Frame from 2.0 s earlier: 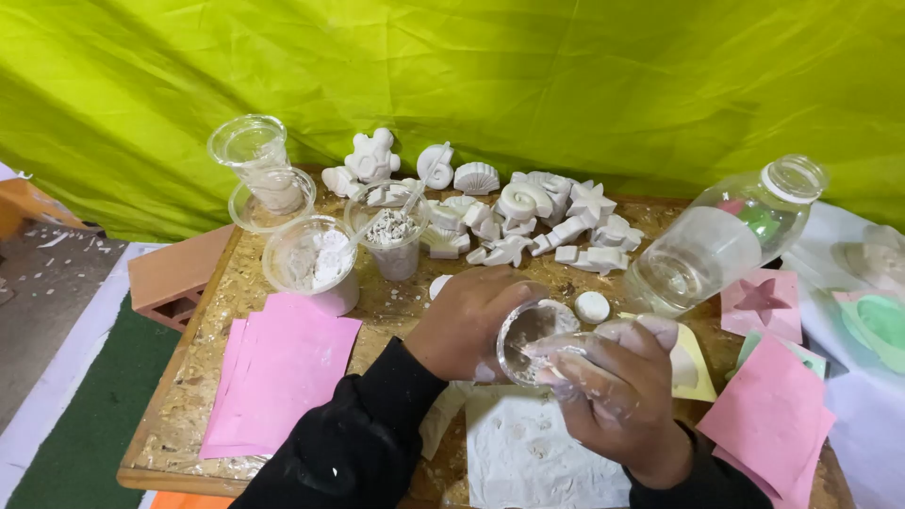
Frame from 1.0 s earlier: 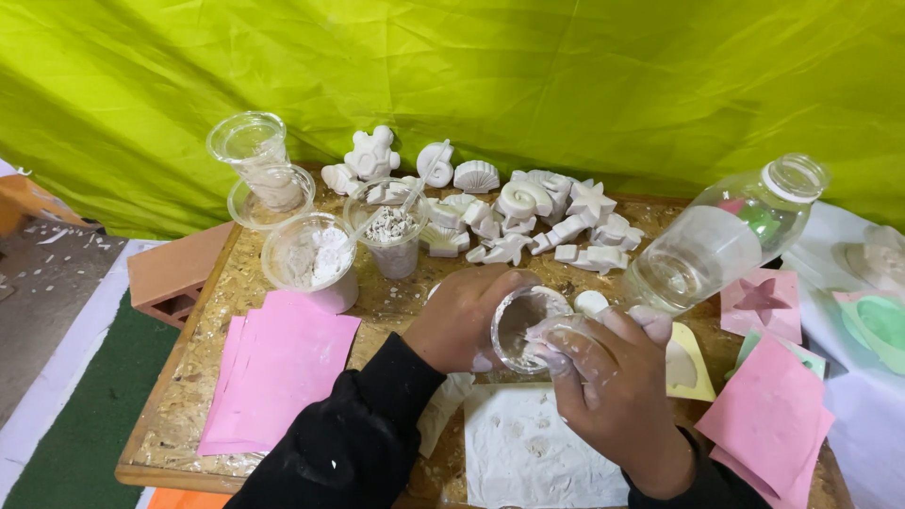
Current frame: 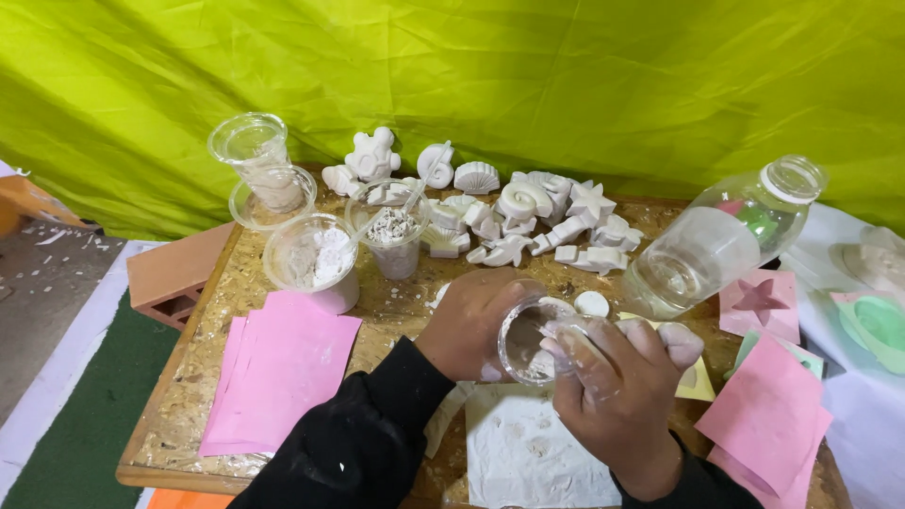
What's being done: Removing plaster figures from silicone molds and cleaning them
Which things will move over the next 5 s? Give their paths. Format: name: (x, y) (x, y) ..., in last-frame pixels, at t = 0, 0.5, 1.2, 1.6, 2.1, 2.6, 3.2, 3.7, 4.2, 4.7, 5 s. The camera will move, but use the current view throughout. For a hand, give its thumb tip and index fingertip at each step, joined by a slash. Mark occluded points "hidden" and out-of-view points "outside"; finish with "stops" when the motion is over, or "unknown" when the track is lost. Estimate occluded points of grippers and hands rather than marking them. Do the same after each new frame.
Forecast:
clear plastic cup of plaster mix: (537, 341) (538, 335) (534, 342) (532, 334) (524, 314) (519, 304) (523, 308) (516, 311) (512, 328) stops
white plaster-coated stirring stick: (547, 341) (551, 350) (545, 353) (538, 351) (559, 324) (567, 317) (584, 299) (523, 191) (419, 205) stops
left hand: (553, 356)/(543, 297) (555, 362)/(538, 291) (543, 347)/(542, 298) (545, 378)/(536, 286) (535, 351)/(522, 265) (531, 346)/(518, 258) (541, 354)/(523, 260) (523, 360)/(512, 258) (534, 375)/(522, 282) (519, 377)/(513, 273) (535, 373)/(524, 279)
right hand: (580, 355)/(561, 340) (591, 360)/(589, 347) (563, 353)/(549, 349) (563, 368)/(564, 361) (640, 361)/(631, 350) (648, 368)/(643, 373) (664, 323)/(680, 322) (595, 194)/(594, 177) (506, 199)/(499, 174) (868, 309)/(850, 307) (800, 329)/(808, 323)

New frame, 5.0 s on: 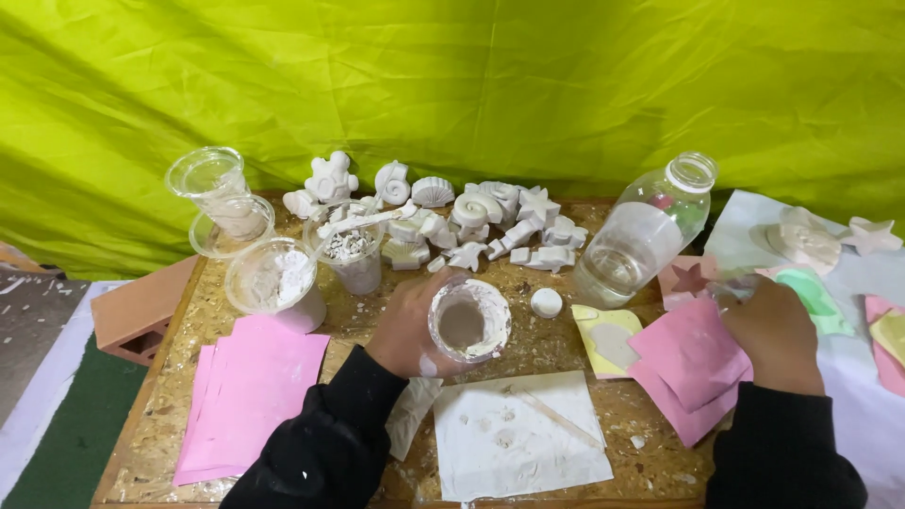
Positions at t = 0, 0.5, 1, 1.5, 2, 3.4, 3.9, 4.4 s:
clear plastic cup of plaster mix: (470, 321) (472, 322) (471, 320) (469, 322) (492, 352) (482, 338) (485, 326) (490, 341)
pink silicone star mold: (689, 280) (683, 283) (706, 263) (718, 284) (504, 366) stops
clear plastic spoon: hidden hidden hidden hidden hidden (600, 291) (585, 335) (511, 348)
left hand: (489, 363)/(472, 277) (488, 362)/(473, 276) (485, 364)/(467, 273) (486, 360)/(473, 276) (492, 399)/(500, 304) (496, 353)/(488, 289) (502, 326)/(483, 281) (513, 343)/(496, 298)
right hand: (728, 301)/(737, 295) (691, 290)/(715, 287) (719, 266)/(738, 281) (745, 292)/(755, 280) (551, 335)/(552, 309) (609, 293)/(618, 292) (598, 338)/(625, 328) (506, 356)/(502, 349)

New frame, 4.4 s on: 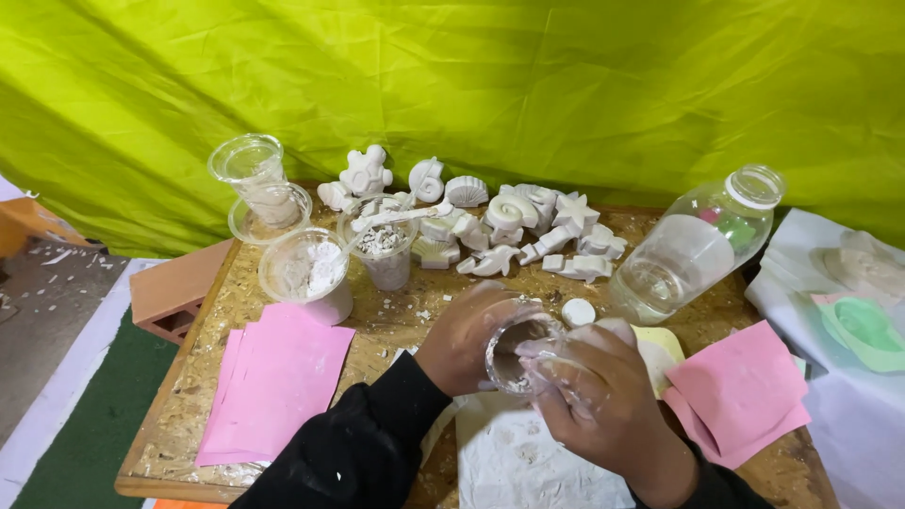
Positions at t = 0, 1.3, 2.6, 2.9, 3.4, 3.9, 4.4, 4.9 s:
clear plastic cup of plaster mix: (520, 352) (529, 331) (534, 332) (533, 328) (533, 333) (530, 340) (538, 340) (533, 330)
clear plastic spoon: (543, 362) (552, 330) (566, 335) (558, 348) (554, 336) (553, 350) (557, 355) (555, 337)
left hand: (545, 357)/(531, 309) (530, 342)/(528, 288) (523, 334)/(524, 284) (517, 345)/(528, 284) (522, 352)/(523, 288) (519, 357)/(528, 292) (538, 338)/(526, 291) (530, 344)/(524, 297)
right hand: (537, 370)/(534, 363) (595, 361)/(595, 348) (588, 351)/(604, 333) (592, 366)/(593, 357) (571, 366)/(575, 365) (582, 374)/(565, 367) (573, 372)/(572, 362) (574, 363)/(586, 358)

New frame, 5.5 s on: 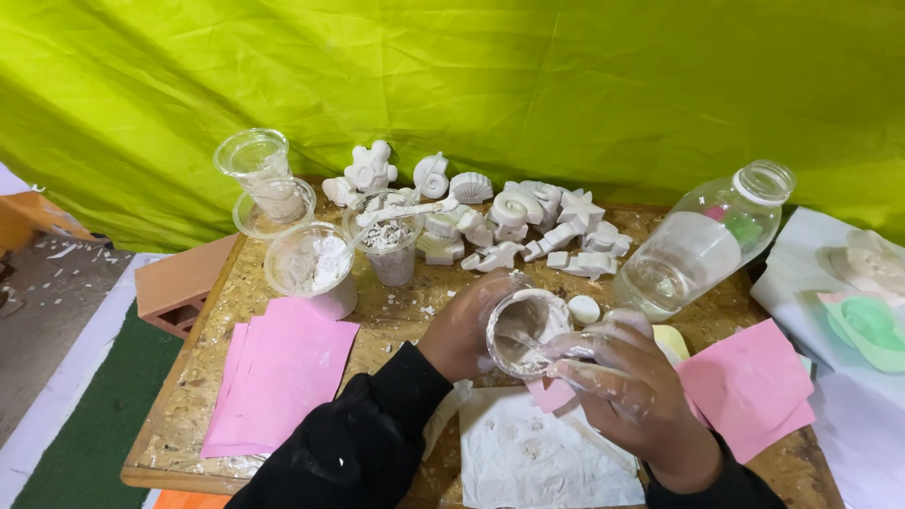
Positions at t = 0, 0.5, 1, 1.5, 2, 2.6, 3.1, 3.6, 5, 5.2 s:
clear plastic cup of plaster mix: (529, 334) (532, 324) (533, 317) (538, 335) (527, 309) (534, 345) (537, 338) (530, 343) (533, 329) (527, 313)
clear plastic spoon: (546, 352) (560, 327) (588, 317) (577, 335) (558, 341) (546, 356) (558, 358) (549, 363) (544, 332) (556, 326)
left hand: (528, 350)/(519, 285) (533, 327)/(527, 287) (520, 335)/(528, 277) (532, 351)/(538, 296) (524, 306)/(514, 268) (522, 378)/(535, 301) (514, 387)/(540, 308) (509, 341)/(520, 309) (506, 331)/(528, 303) (516, 328)/(527, 291)
right hand: (564, 386)/(563, 368) (599, 354)/(607, 347) (622, 340)/(637, 334) (604, 368)/(602, 351) (586, 365)/(599, 346) (597, 399)/(583, 385) (612, 376)/(621, 372) (587, 391)/(592, 388) (580, 353)/(585, 345) (608, 339)/(624, 301)

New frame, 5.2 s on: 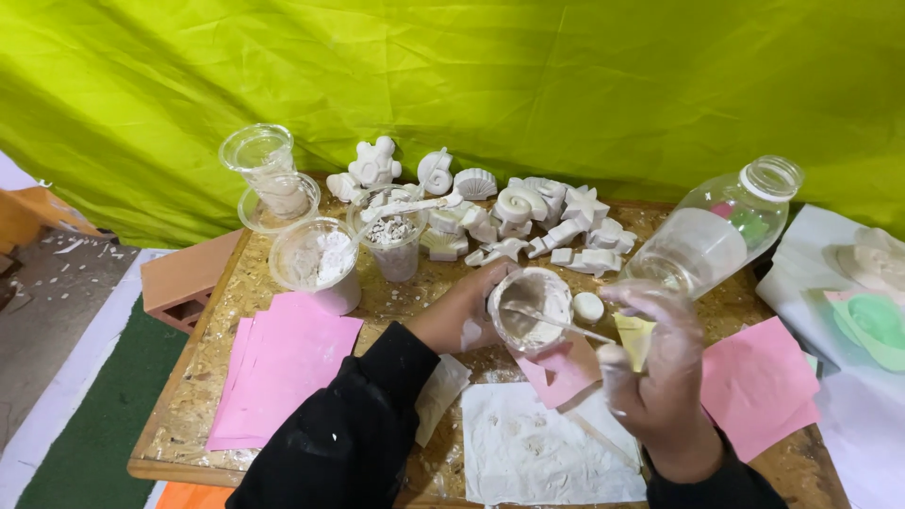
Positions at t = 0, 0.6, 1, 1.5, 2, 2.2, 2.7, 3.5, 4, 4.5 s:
clear plastic cup of plaster mix: (530, 310) (517, 295) (523, 293) (525, 279) (515, 313) (522, 323) (538, 343) stops
pink silicone star mold: (560, 372) (533, 387) (527, 408) stops
clear plastic spoon: (559, 322) (558, 319) (563, 316) (552, 310) (542, 342) (544, 356) (571, 388) (581, 389) stops
left hand: (519, 325)/(529, 288) (514, 315)/(519, 267) (503, 308)/(518, 267) (483, 244)/(507, 235) (505, 257)/(508, 257) (510, 265)/(517, 273) (528, 284)/(534, 293) stops
right hand: (611, 336)/(627, 298) (551, 347)/(553, 351) (576, 342)/(572, 298) (581, 334)/(576, 307) (563, 371)/(550, 350) (577, 384)/(559, 364) (592, 412)/(575, 396) (604, 411)/(598, 395) (609, 426)/(594, 413) (624, 444)/(614, 430)

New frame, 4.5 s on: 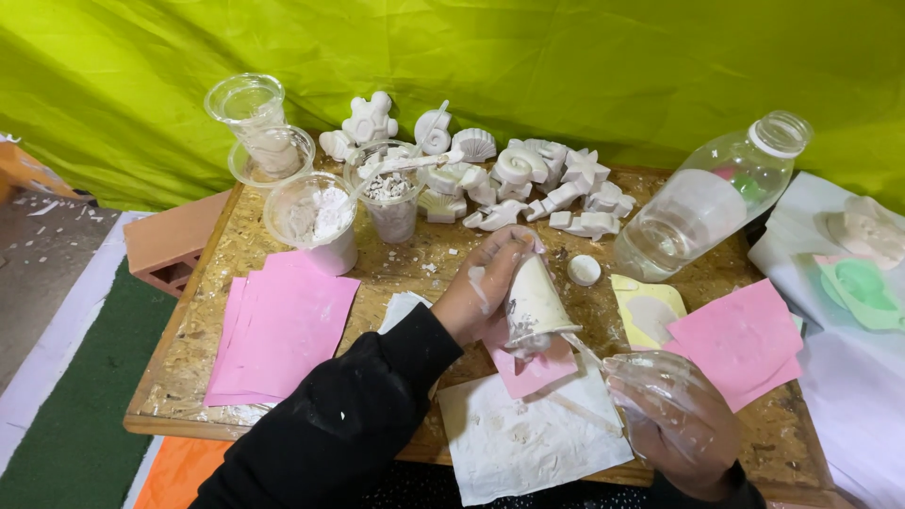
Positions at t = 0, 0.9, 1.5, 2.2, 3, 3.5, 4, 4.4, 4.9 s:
clear plastic spoon: (584, 351) (576, 353) (579, 363) (580, 366) (576, 361) (574, 361) (582, 372) (578, 359) (575, 369)
right hand: (623, 395)/(615, 382) (604, 396)/(580, 376) (615, 408)/(599, 392) (599, 407)/(590, 390) (591, 397)/(579, 385) (598, 393)/(582, 379) (626, 414)/(604, 399) (601, 405)/(589, 387) (613, 413)/(592, 399)

